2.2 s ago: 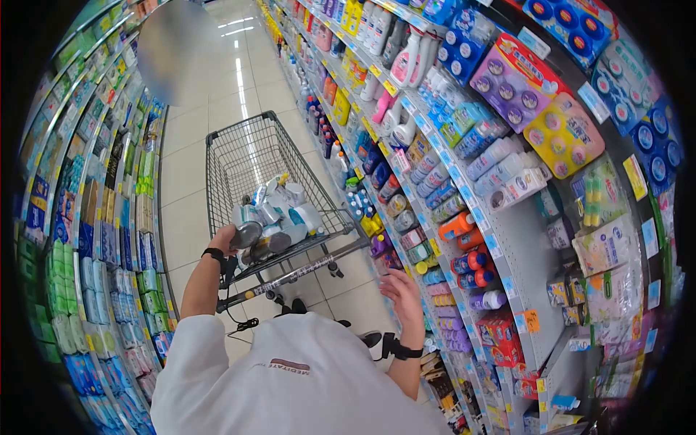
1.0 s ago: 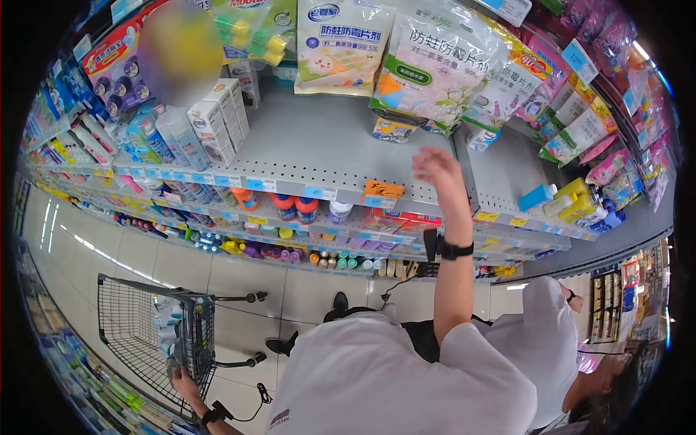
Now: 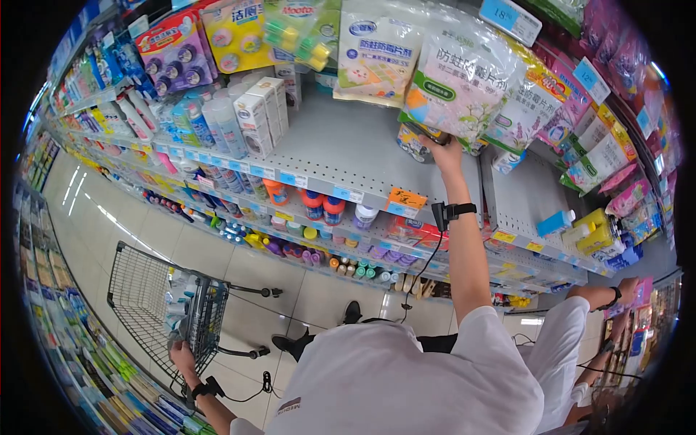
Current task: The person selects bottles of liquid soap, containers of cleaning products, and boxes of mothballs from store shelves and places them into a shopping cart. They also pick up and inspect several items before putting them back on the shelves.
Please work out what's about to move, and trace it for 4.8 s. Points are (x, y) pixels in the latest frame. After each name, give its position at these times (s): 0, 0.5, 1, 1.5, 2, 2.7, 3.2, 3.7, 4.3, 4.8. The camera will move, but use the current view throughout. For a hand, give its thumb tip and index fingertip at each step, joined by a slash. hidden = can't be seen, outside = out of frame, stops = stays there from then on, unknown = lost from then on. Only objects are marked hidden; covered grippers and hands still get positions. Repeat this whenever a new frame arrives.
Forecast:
metal shopping cart: (171, 308) (162, 308) (158, 308) (157, 312) (155, 312) (147, 318) stops
pair of gray tubs with yellow labels: (421, 137) (415, 148) (370, 187) (294, 226) (228, 262) (201, 296) (190, 315) (187, 307) (178, 290) (178, 290)
right hand: (421, 138)/(436, 128) (422, 141)/(428, 137) (379, 185)/(369, 183) (293, 237)/(282, 221) (218, 273)/(206, 261) (174, 292)/(175, 296) (163, 298)/(170, 301) (183, 309)/(186, 302) (178, 313)/(178, 309) (171, 304)/(169, 301)

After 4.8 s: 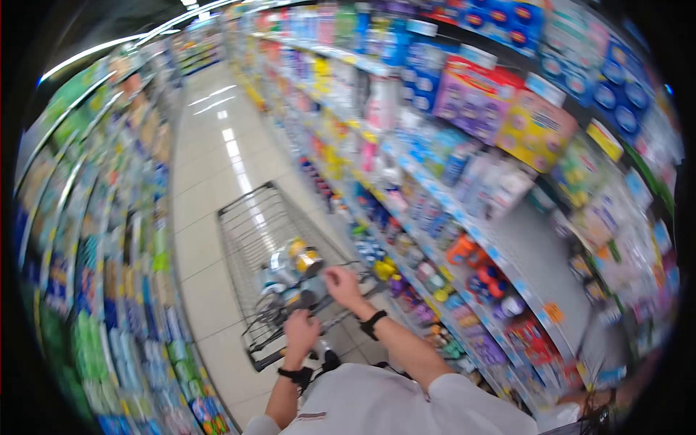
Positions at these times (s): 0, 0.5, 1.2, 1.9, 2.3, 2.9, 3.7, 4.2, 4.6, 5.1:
metal shopping cart: (285, 270) (301, 268) (309, 281) (311, 278) (367, 299) (347, 286) (319, 266) (299, 270) (294, 265) (282, 263)
pair of gray tubs with yellow labels: (595, 290) (595, 290) (595, 292) (592, 295) (595, 287) (599, 298) (597, 305) (591, 311) (578, 345) (405, 325)
left hand: (315, 320)/(309, 317) (311, 316)/(306, 315) (308, 314)/(305, 313) (302, 314)/(298, 309) (382, 275)/(379, 270) (463, 254)/(460, 249) (334, 258)/(329, 255) (301, 300)/(296, 300) stops
right hand: (329, 278)/(328, 274) (534, 300)/(534, 297) (591, 289)/(607, 281) (600, 274)/(608, 278) (601, 273)/(616, 284) (596, 290)/(613, 311) (592, 297)/(605, 308) (591, 308)/(596, 313) (578, 352)/(582, 348) (418, 338)/(421, 316)

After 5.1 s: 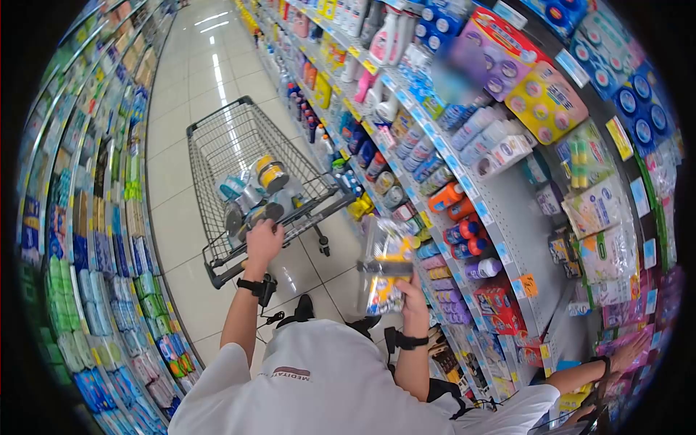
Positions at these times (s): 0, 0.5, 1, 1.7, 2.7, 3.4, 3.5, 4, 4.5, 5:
metal shopping cart: (258, 185) (242, 193) (234, 203) (273, 206) (280, 202) (278, 199) (278, 199) (269, 195) (256, 195) (239, 200)
pair of gray tubs with yellow labels: (385, 266) (292, 202) (269, 207) (265, 214) stops
pair of gray tubs with yellow labels: (562, 244) (562, 244) (562, 244) (562, 244) (558, 250) (556, 252) (554, 254) (524, 281) (397, 261) (307, 217)
left hand: (279, 226)/(273, 229) (281, 239)/(274, 237) (284, 251)/(278, 250) (287, 252)/(282, 255) (285, 253)/(280, 251) (286, 253)/(280, 250) (285, 252)/(279, 250) (286, 253)/(282, 251) (282, 257)/(276, 256) (243, 276)/(242, 283)
right hand: (395, 283)/(399, 260) (284, 206)/(281, 201) (267, 201)/(274, 200) (398, 250)/(397, 245) (574, 259)/(575, 249) (570, 251)/(565, 252) (567, 254)/(561, 253) (541, 283)/(529, 273) (414, 266)/(405, 253) (312, 207)/(308, 208)

